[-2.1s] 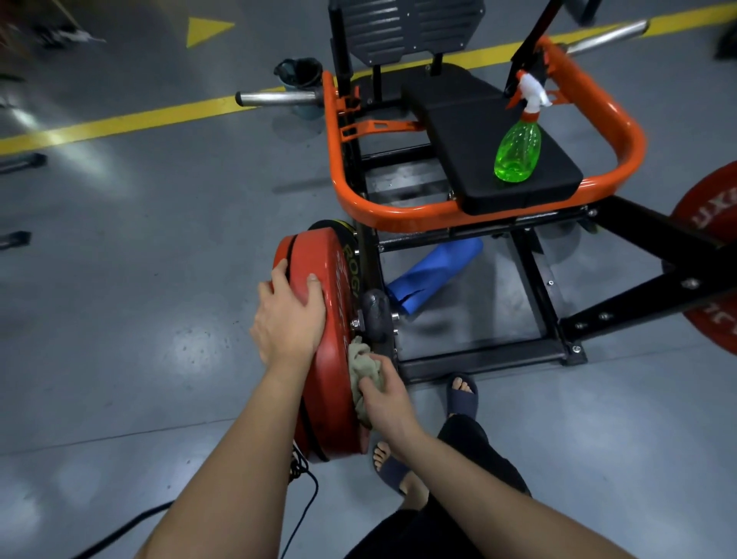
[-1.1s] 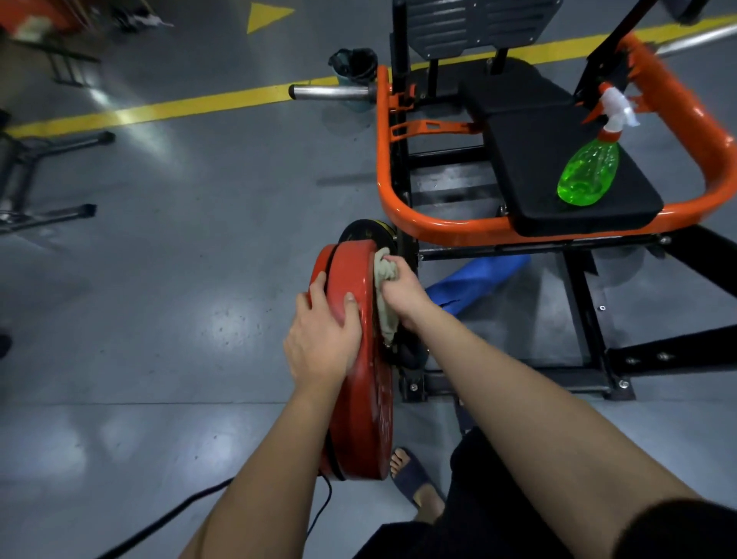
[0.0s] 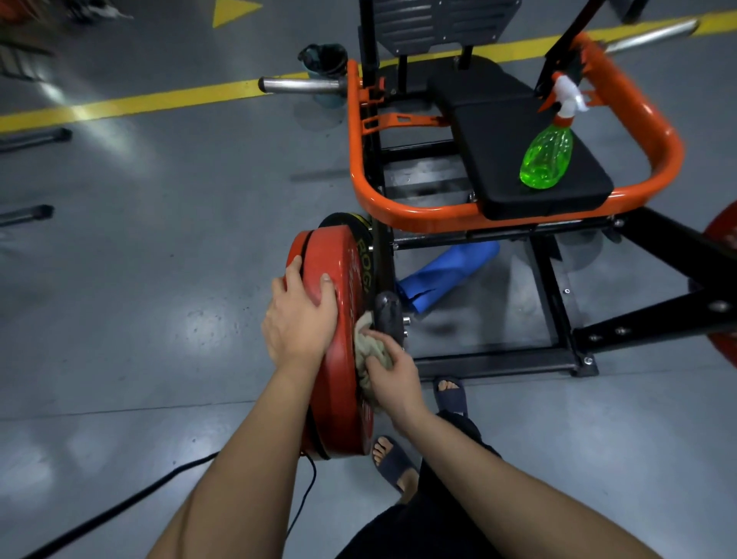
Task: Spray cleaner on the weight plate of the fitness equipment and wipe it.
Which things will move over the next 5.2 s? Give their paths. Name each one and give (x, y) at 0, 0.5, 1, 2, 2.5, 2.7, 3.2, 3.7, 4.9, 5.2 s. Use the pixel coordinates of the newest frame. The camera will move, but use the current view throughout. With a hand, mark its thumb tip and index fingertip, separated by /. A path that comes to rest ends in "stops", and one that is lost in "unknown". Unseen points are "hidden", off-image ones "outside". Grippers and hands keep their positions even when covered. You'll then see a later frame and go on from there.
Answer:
pale green cloth: (367, 348) (364, 335) (355, 286) (347, 268) (364, 335) (349, 289) (370, 368) (361, 313) (363, 345) (366, 342)
thick red weight plate: (341, 341) (337, 342) (330, 341) (337, 347) (336, 346) (335, 347) (336, 346) (337, 340) (331, 358) (336, 351)
left hand: (322, 274)/(293, 257) (324, 272)/(294, 255) (285, 274)/(281, 266) (284, 281)/(296, 282) (283, 280)/(293, 275) (283, 277)/(293, 276) (284, 284)/(292, 280) (281, 289)/(301, 304) (280, 291)/(291, 305) (282, 292)/(292, 305)
right hand: (373, 365)/(360, 337) (362, 355)/(358, 327) (349, 305)/(359, 287) (353, 276)/(346, 258) (366, 335)/(359, 327) (352, 295)/(345, 285) (375, 361)/(365, 357) (361, 327)/(359, 300) (371, 340)/(368, 330) (370, 363)/(368, 346)

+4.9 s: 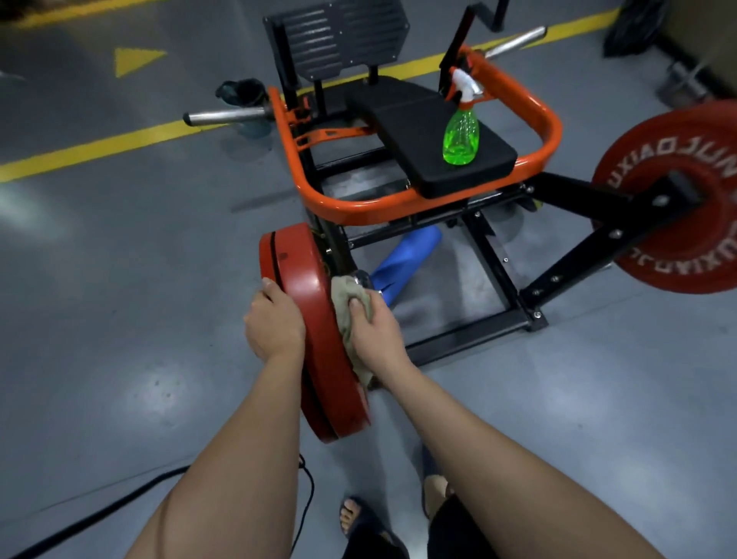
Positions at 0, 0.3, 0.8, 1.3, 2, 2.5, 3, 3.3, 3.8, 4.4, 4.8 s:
pale green cloth: (348, 309) (347, 316) (341, 289) (327, 276) (306, 229) (334, 270) (324, 261) (361, 359) (343, 298) (345, 279) (353, 325)
thick red weight plate: (320, 332) (323, 326) stops
left hand: (262, 277)/(272, 294) (263, 278)/(273, 294) (262, 278)/(274, 295) (261, 281)/(273, 298) (261, 269)/(277, 290) (257, 266)/(265, 274) (264, 293)/(279, 302) (262, 297)/(285, 309) (258, 288)/(269, 298) (259, 287)/(268, 302) (258, 290)/(272, 306)
right hand: (355, 302)/(349, 297) (356, 333)/(351, 320) (346, 304)/(340, 288) (332, 299)/(331, 277) (295, 249)/(307, 229) (341, 279)/(330, 277) (331, 260)/(320, 254) (363, 355)/(356, 355) (343, 297)/(338, 289) (340, 295)/(336, 278) (355, 331)/(357, 324)

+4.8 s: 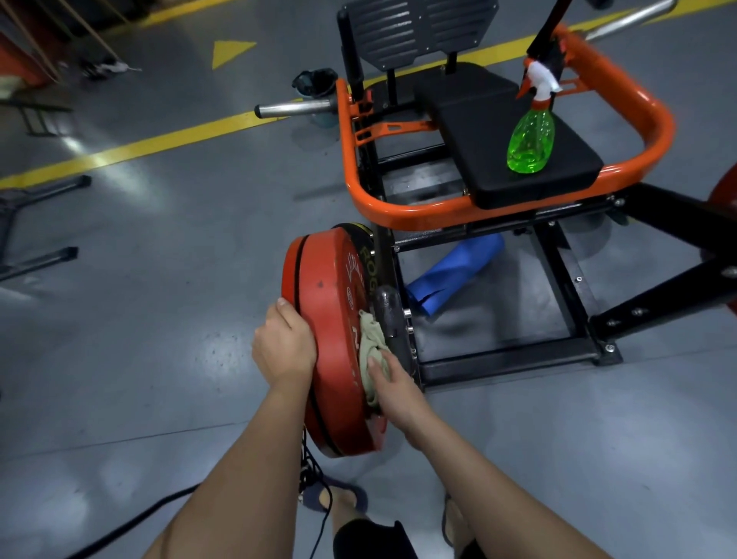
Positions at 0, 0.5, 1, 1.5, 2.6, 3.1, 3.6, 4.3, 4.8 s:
pale green cloth: (371, 348) (357, 303) (343, 269) (353, 282) (363, 337) (374, 367) (344, 292) (345, 237) (367, 350)
left hand: (275, 302)/(291, 317) (278, 298)/(293, 328) (276, 297)/(296, 324) (276, 300)/(292, 329) (277, 300)/(293, 332) (278, 303)/(293, 337) (277, 297)/(292, 332) (274, 294)/(296, 324) (274, 300)/(294, 332)
right hand: (370, 357)/(377, 346) (325, 337)/(357, 304) (320, 285)/(350, 256) (357, 279)/(354, 277) (365, 334)/(360, 326) (375, 364)/(369, 356) (332, 320)/(339, 295) (344, 238)/(347, 238) (366, 349)/(362, 345)

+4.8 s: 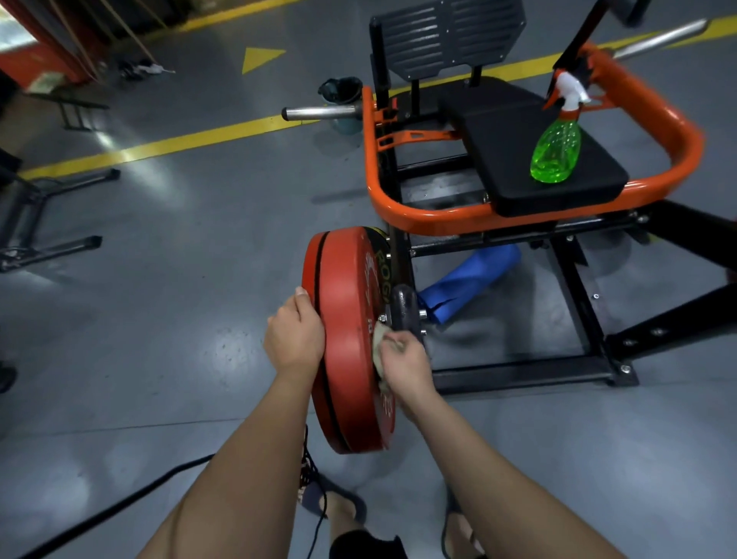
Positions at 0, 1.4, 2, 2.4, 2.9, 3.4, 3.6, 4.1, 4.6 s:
pale green cloth: (381, 346) (379, 322) (363, 292) (353, 260) (375, 276) (377, 332) (381, 332) (379, 342) (382, 339)
right hand: (380, 345)/(376, 341) (381, 335)/(374, 311) (339, 325)/(352, 297) (341, 296)/(343, 266) (371, 282)/(370, 281) (379, 328)/(377, 321) (381, 330)/(379, 319) (385, 338)/(378, 329) (385, 347)/(376, 332)

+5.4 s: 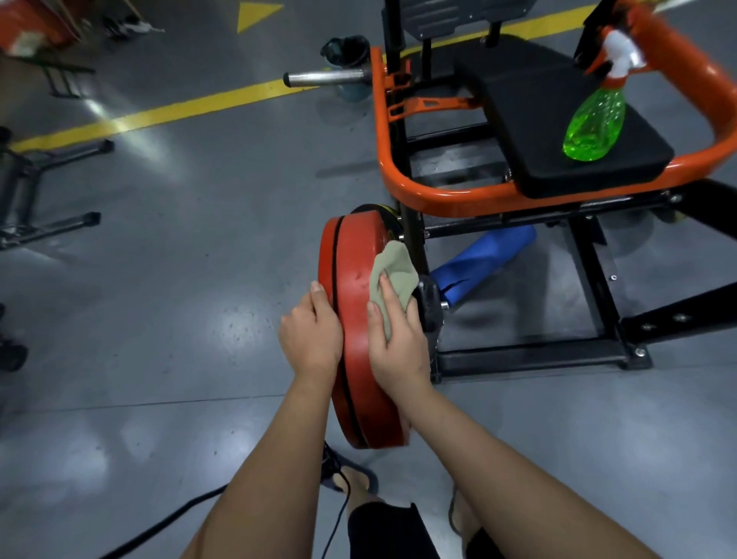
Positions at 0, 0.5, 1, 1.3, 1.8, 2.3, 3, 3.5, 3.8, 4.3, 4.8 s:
pale green cloth: (393, 277) (397, 256) (400, 303) (410, 360) (389, 286) (391, 260) (414, 373) (412, 371) (400, 310) (397, 289) (392, 203)
right hand: (372, 305)/(382, 272) (393, 260)/(384, 258) (404, 306)/(391, 305) (407, 360)/(400, 368) (365, 324)/(375, 291) (372, 281)/(386, 256) (404, 381)/(402, 372) (405, 380)/(403, 374) (397, 312)/(396, 295) (363, 315)/(392, 288) (368, 199)/(381, 199)

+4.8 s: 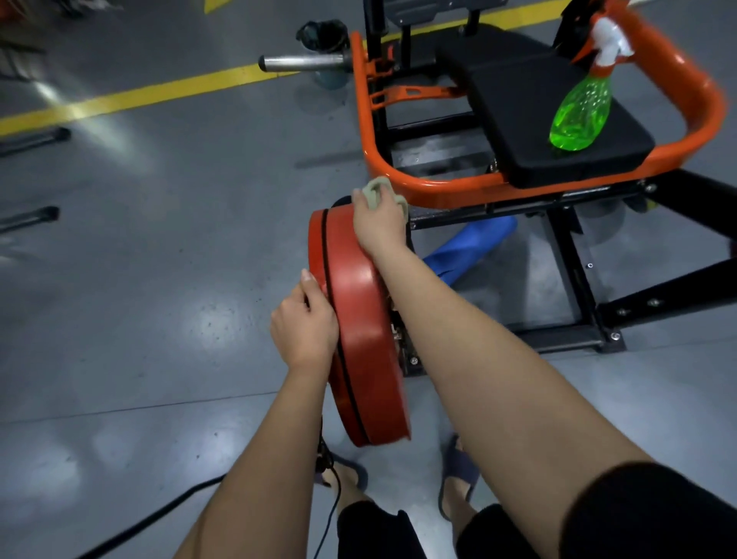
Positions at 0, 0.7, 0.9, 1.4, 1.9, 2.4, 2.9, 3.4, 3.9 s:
pale green cloth: (383, 194) (397, 324) (402, 300) (407, 292) (407, 299) (388, 220) (399, 350) (407, 391) (408, 311)
left hand: (301, 271)/(316, 312) (303, 272)/(313, 320) (303, 280)/(315, 329) (302, 277)/(314, 324) (302, 279)/(318, 324) (304, 273)/(318, 319) stops
right hand: (358, 190)/(370, 189) (400, 323)/(393, 314) (398, 325)/(390, 306) (393, 319)/(385, 297) (377, 324)/(387, 293) (382, 208)/(382, 222) (401, 330)/(390, 341) (407, 364)/(393, 369) (377, 340)/(388, 307)

